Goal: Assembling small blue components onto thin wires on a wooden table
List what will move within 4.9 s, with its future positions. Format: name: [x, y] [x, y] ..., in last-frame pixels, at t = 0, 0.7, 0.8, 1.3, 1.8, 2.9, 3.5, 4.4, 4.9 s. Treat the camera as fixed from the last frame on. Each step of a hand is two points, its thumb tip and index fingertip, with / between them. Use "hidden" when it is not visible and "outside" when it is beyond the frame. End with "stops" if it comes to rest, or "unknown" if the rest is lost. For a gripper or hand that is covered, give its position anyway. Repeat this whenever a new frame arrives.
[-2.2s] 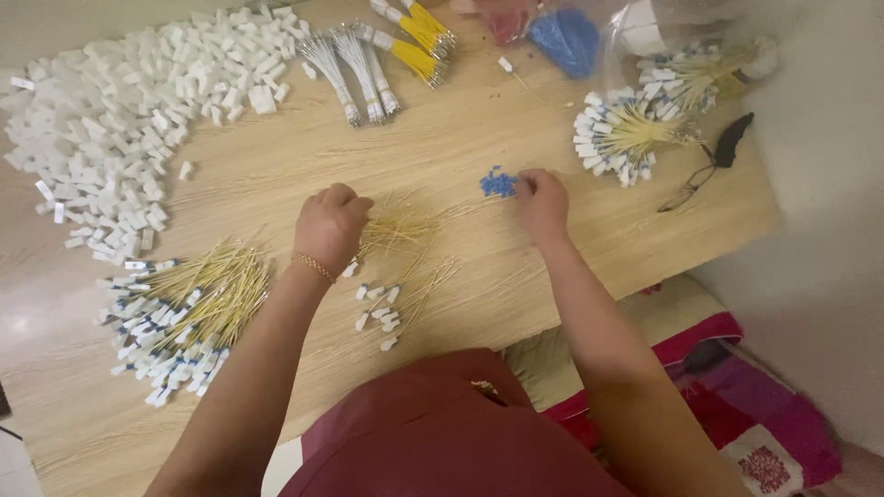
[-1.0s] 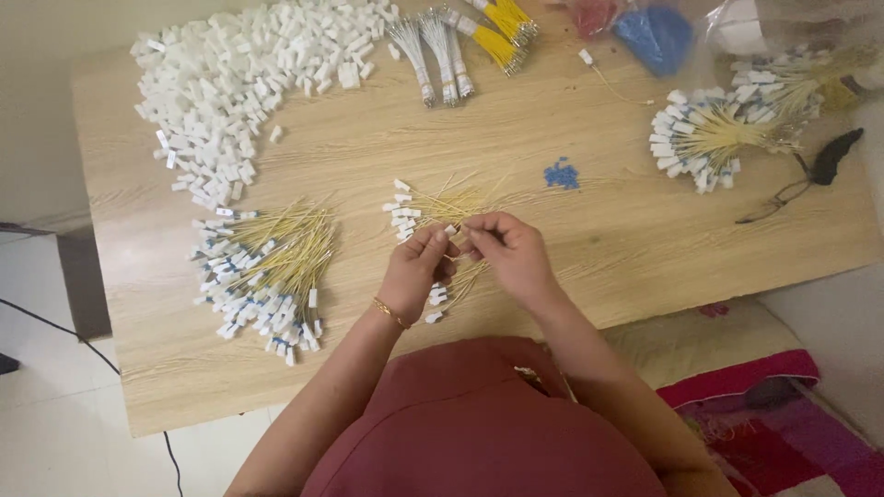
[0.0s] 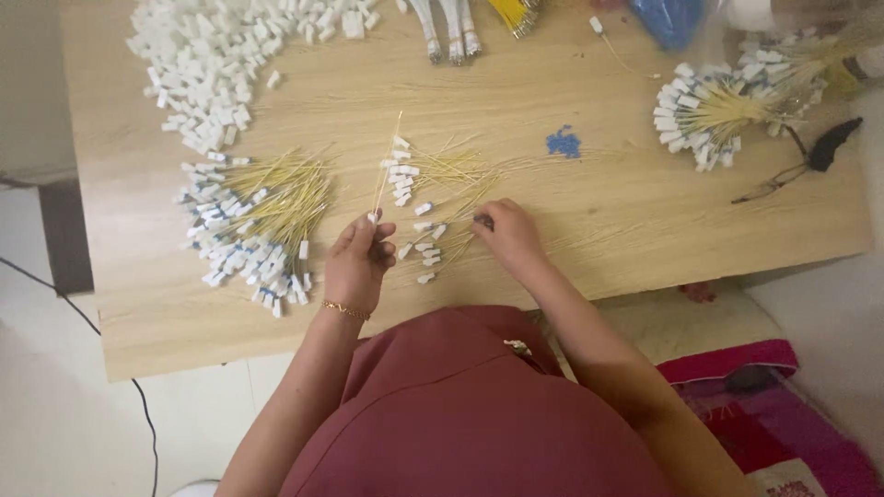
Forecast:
yellow wire with white connector: [384, 173] [432, 238] [443, 224] [421, 200] [440, 195] [439, 214] [440, 213] [438, 204] hidden
small bunch of yellow wires with connectors: [439, 247] [439, 247] [439, 247] [439, 247] [439, 247] [439, 247] [439, 247] [439, 247] [408, 269]
small blue component: [478, 221] [444, 229] [438, 230] [404, 238] [416, 224] [423, 226] [422, 226] hidden hidden
left hand: [369, 220]/[379, 214] [399, 259]/[407, 254] [406, 254]/[415, 248] [384, 238]/[396, 228] [405, 233]/[414, 224] [422, 238]/[427, 229] [419, 236]/[424, 228] [408, 215]/[406, 201] [417, 180]/[424, 166]
right hand: [474, 227]/[478, 217] [469, 244]/[475, 244] [455, 240]/[462, 239] [412, 240]/[420, 228] [424, 227]/[426, 217] [427, 241]/[423, 224] [422, 250]/[419, 224] [437, 223]/[426, 199] [421, 244]/[420, 240]

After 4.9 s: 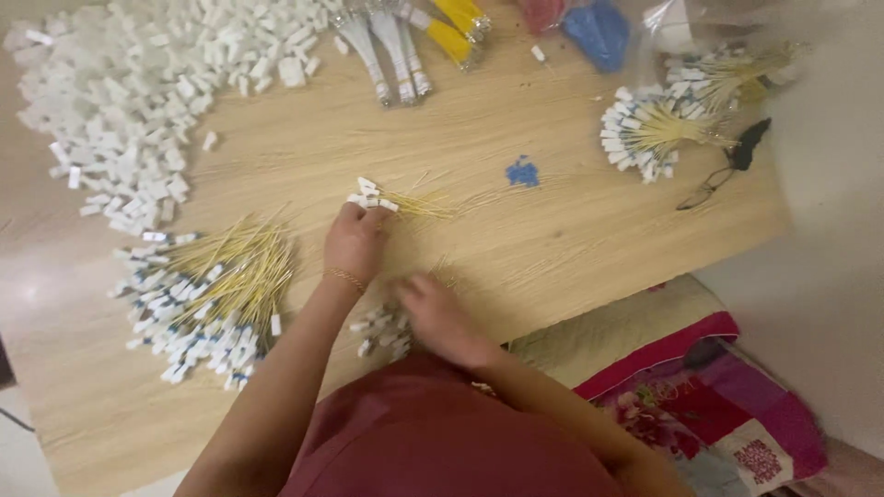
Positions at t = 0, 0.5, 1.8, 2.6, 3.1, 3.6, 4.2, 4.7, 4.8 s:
yellow wire with white connector: hidden hidden [418, 220] [386, 195] [440, 243] [405, 272] [421, 251] [412, 285] [412, 285]
small blue component: hidden hidden hidden [425, 255] [405, 264] [410, 264] [404, 267] hidden hidden
left hand: [382, 231]/[387, 216] [368, 178]/[371, 162] [357, 245]/[367, 231] [370, 257]/[382, 244] [380, 267]/[388, 248] [412, 283]/[402, 259] [399, 277]/[398, 257] [381, 273]/[385, 266] [374, 246]/[374, 245]
right hand: [401, 304]/[398, 298] [519, 157]/[521, 153] [516, 154]/[520, 152] [428, 253]/[418, 245] [414, 276]/[409, 265] [411, 268]/[413, 257] [409, 286]/[399, 263] [452, 277]/[450, 263] [477, 263]/[475, 244]

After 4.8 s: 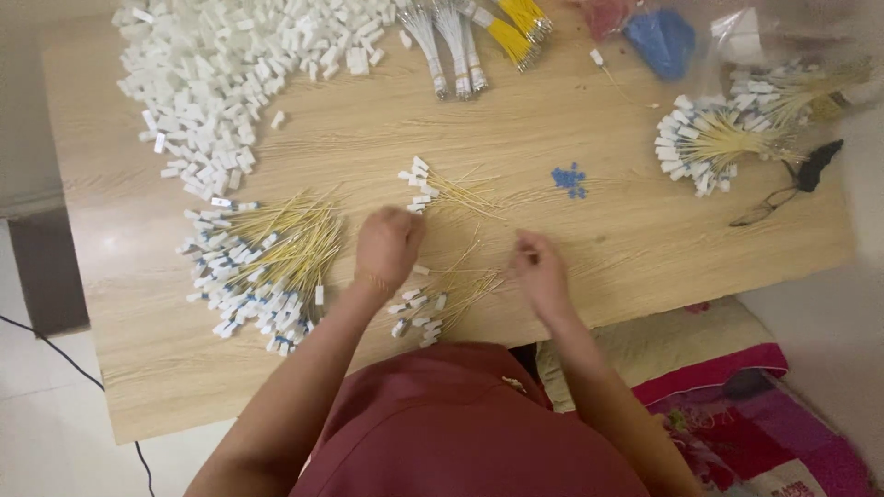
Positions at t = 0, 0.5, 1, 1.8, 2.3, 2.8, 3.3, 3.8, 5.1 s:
yellow wire with white connector: hidden hidden [433, 210] [453, 228] [443, 245] [475, 227] [475, 233] [450, 271] hidden
left hand: [421, 230]/[421, 229] [433, 203]/[433, 195] [417, 219]/[419, 205] [409, 240]/[410, 229] [439, 255]/[436, 237] [452, 263]/[447, 243] [445, 260]/[441, 248] [414, 222]/[408, 206] [433, 255]/[429, 241]
right hand: [518, 257]/[517, 239] [588, 212]/[591, 204] [561, 207]/[562, 209] [543, 222]/[549, 221] [456, 253]/[455, 238] [456, 254]/[453, 243] [452, 271]/[448, 244] [555, 233]/[556, 218] [483, 255]/[488, 241]

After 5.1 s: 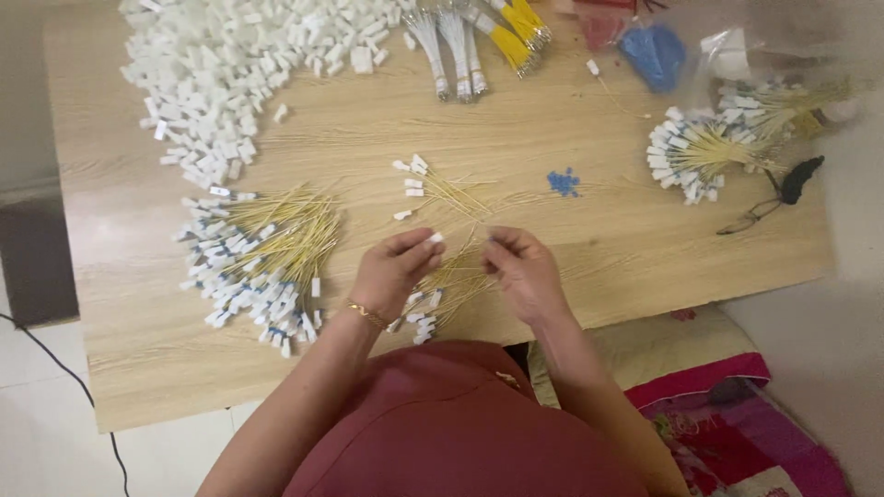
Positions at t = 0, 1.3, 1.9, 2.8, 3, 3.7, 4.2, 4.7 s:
yellow wire with white connector: [442, 239] [460, 245] [464, 253] [455, 248] [456, 253] [444, 254] [444, 254] hidden
yellow wire with white connector: [425, 203] [425, 203] [425, 203] [425, 203] [425, 203] [409, 206] [417, 221] [440, 236]
small blue component: [489, 235] [477, 241] [470, 243] [453, 244] hidden hidden hidden hidden
left hand: [434, 246]/[430, 233] [448, 250]/[447, 236] [458, 257]/[455, 245] [446, 254]/[444, 243] [434, 260]/[434, 249] [415, 213]/[410, 207] [415, 218]/[415, 213] [430, 242]/[430, 228]
right hand: [484, 247]/[489, 234] [480, 247]/[477, 234] [470, 245]/[472, 238] [456, 259]/[455, 239] [481, 248]/[481, 240] [576, 196]/[578, 195] [514, 228]/[511, 219] [477, 252]/[470, 238]

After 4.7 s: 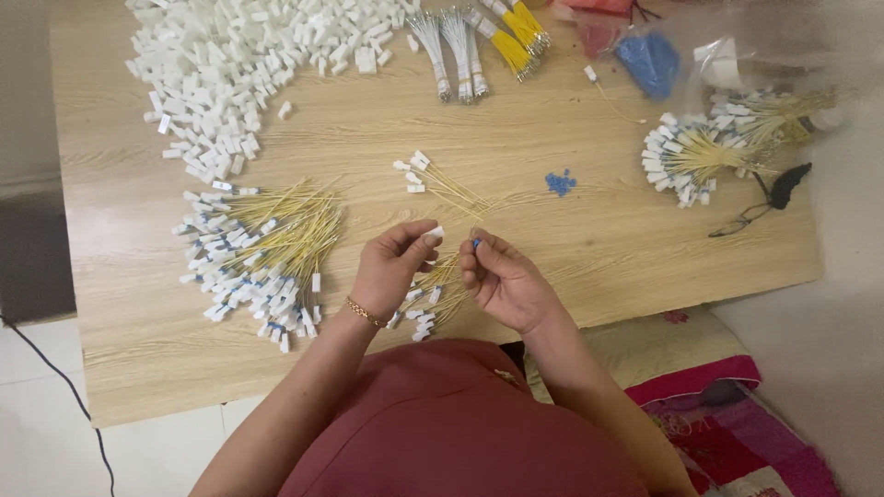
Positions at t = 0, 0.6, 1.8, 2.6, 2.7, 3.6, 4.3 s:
yellow wire with white connector: [442, 232] [478, 212] [475, 220] [477, 220] [477, 223] [456, 250] [456, 250]
yellow wire with white connector: hidden [444, 193] [444, 193] [444, 193] [444, 193] [432, 193] [418, 225]
small blue component: [475, 243] [463, 235] [454, 235] [464, 239] [463, 238] hidden hidden
left hand: [433, 237]/[432, 224] [449, 251]/[448, 234] [448, 247]/[445, 229] [464, 255]/[462, 234] [457, 252]/[455, 234] [421, 200]/[419, 185] [415, 228]/[417, 222]
right hand: [479, 248]/[472, 234] [460, 242]/[467, 234] [476, 236]/[477, 237] [471, 239]/[464, 231] [473, 244]/[467, 232] [567, 228]/[572, 222] [570, 213]/[572, 210]

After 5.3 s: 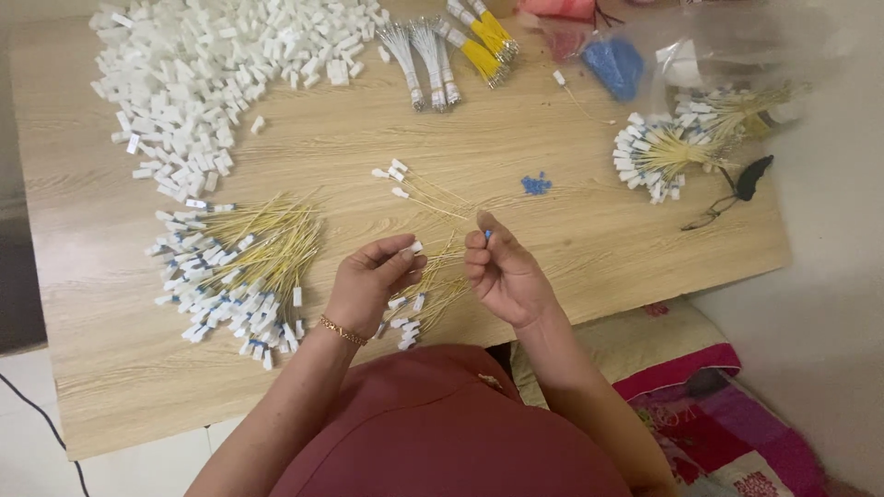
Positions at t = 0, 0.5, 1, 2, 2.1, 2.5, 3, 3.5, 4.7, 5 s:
yellow wire with white connector: [425, 250] [428, 233] [431, 249] [447, 235] [435, 244] [429, 247] [426, 256] [431, 256] [431, 256] hidden
yellow wire with white connector: [432, 206] [432, 206] [432, 206] [432, 206] [432, 206] [432, 206] [432, 206] [440, 206] [418, 221] [431, 226]
small blue component: [488, 235] [460, 236] [438, 241] [437, 242] [434, 240] [429, 243] hidden hidden hidden hidden
left hand: [412, 255]/[411, 239] [408, 250]/[406, 236] [429, 259]/[424, 246] [427, 254]/[425, 247] [424, 251]/[423, 244] [424, 251]/[421, 246] [388, 230]/[388, 224] [407, 214]/[402, 213] [377, 245]/[372, 234] [402, 248]/[399, 236]
right hand: [491, 236]/[482, 219] [466, 245]/[464, 236] [440, 244]/[440, 231] [441, 253]/[436, 235] [439, 252]/[435, 232] [432, 260]/[429, 237] [522, 233]/[525, 222] [559, 193]/[554, 183] [542, 207]/[542, 213] [446, 246]/[444, 246]

